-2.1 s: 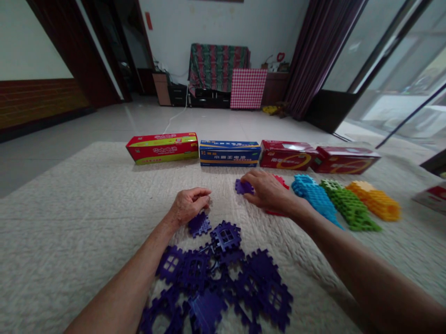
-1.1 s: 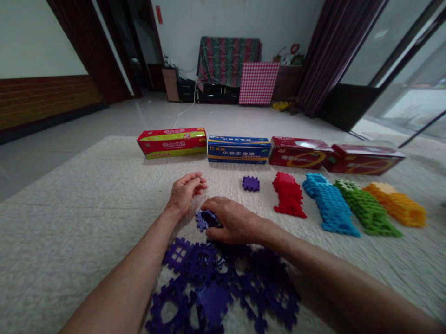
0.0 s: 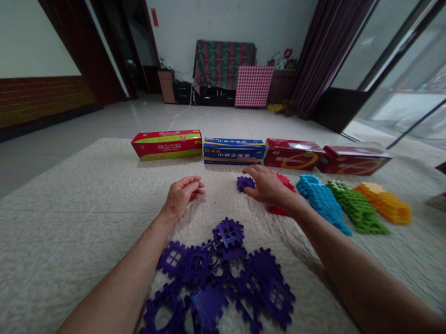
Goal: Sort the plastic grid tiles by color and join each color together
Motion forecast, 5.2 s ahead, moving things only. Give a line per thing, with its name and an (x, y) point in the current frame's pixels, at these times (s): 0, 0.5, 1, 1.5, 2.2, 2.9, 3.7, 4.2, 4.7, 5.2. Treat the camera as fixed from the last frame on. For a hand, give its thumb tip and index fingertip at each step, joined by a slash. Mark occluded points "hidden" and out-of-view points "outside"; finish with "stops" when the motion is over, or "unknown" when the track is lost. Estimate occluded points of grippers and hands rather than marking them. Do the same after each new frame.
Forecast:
purple window tile: (229, 232) (230, 231) (234, 195) (245, 182) stops
purple tile with large opening: hidden hidden (228, 230) (228, 230) (228, 230) (228, 230) (226, 216) (241, 214) (246, 215) (243, 208)
right hand: (247, 187)/(242, 174) (239, 247)/(224, 227) (239, 209)/(232, 193) (247, 189)/(243, 174) (246, 191)/(237, 179) (245, 194)/(236, 181) (235, 226)/(228, 224) (250, 221)/(236, 202) (255, 225)/(247, 207) (249, 214)/(241, 202)

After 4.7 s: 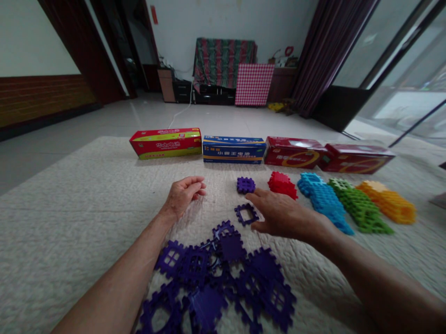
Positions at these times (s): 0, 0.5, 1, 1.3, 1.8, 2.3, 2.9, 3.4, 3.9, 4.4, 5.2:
purple tile with large opening: (246, 214) (243, 207) (247, 180) (246, 182) (245, 183) (245, 183) (245, 183) (245, 183) hidden hidden hidden
solid purple tile: (231, 246) (231, 246) (231, 246) (231, 246) (231, 246) (236, 234) (245, 208) (246, 211) (247, 179) stops
purple window tile: (223, 231) (223, 231) (223, 231) (223, 231) (223, 231) (223, 231) (223, 231) (223, 231) (223, 231) (223, 231) (231, 242)
right hand: (255, 224)/(247, 206) (249, 213)/(241, 201) (250, 188)/(246, 177) (249, 191)/(245, 174) (242, 253)/(226, 228) (245, 250)/(233, 230) (245, 209)/(243, 202) (252, 217)/(244, 206) (253, 187)/(246, 177) (249, 191)/(241, 183) (238, 243)/(223, 235)

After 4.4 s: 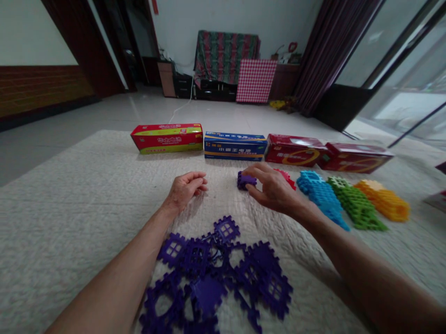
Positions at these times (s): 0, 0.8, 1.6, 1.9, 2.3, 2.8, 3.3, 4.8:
purple window tile: (226, 229) (231, 233) (245, 213) (242, 212) (248, 184) (247, 185) (247, 185) hidden
purple tile with large opening: (236, 256) (236, 256) (236, 256) (236, 256) (236, 256) (236, 256) (243, 245) (249, 186)
right hand: (250, 186)/(242, 179) (238, 236)/(223, 228) (249, 225)/(242, 208) (248, 220)/(240, 201) (252, 197)/(248, 179) (254, 201)/(246, 185) (240, 248)/(237, 247) (252, 198)/(245, 184)

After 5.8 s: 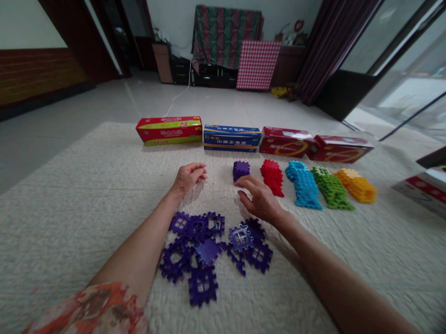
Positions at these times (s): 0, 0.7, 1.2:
bunch of purple tiles: (249, 244) (243, 250) (220, 208)
right hand: (241, 193)/(234, 187) (238, 270)/(226, 232) (215, 220)/(210, 199)

